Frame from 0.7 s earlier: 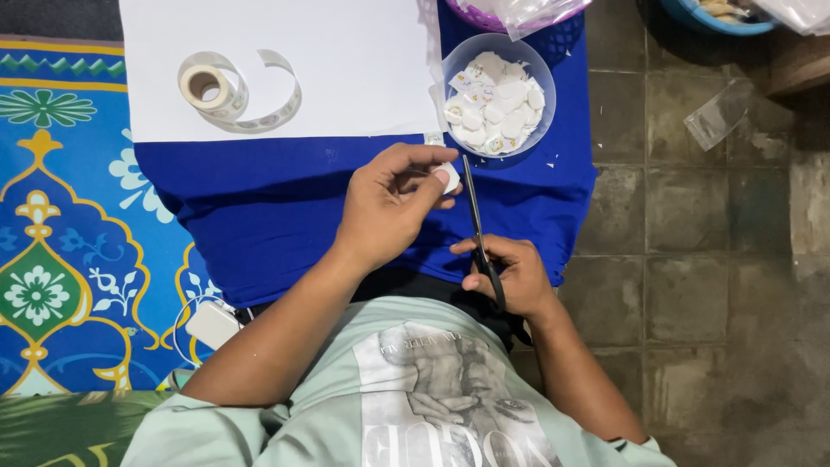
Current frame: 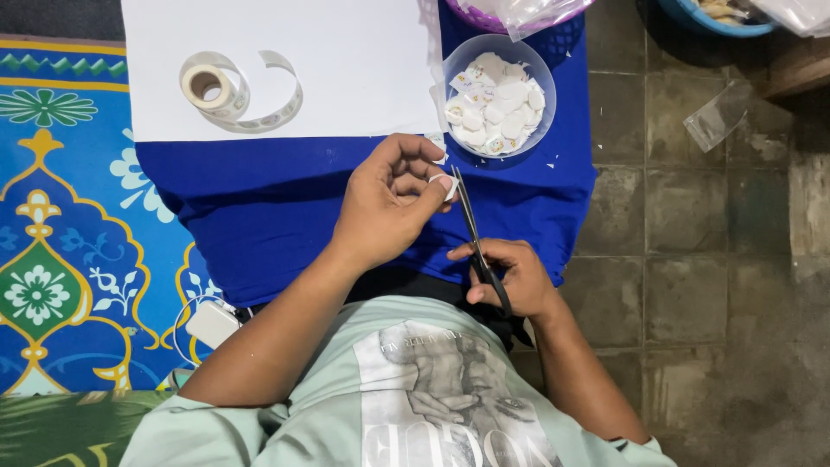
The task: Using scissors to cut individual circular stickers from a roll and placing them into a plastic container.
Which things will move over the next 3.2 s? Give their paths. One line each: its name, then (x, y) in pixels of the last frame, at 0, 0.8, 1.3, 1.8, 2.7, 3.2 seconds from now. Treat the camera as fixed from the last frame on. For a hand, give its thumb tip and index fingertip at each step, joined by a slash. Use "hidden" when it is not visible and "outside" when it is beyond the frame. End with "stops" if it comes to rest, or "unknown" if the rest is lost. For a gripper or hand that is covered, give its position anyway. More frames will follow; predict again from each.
black-handled scissors: (477, 243) (475, 239) (494, 229) (483, 240) stops
left hand: (443, 181)/(438, 156) (441, 187)/(433, 161) (500, 92)/(497, 76) (437, 358)/(426, 345) (467, 333)/(468, 311) (443, 191)/(435, 179)
right hand: (465, 302)/(455, 259) (460, 289)/(457, 254) (467, 262)/(471, 239) (457, 268)/(467, 242) (458, 255)/(467, 234) (456, 259)/(466, 238)

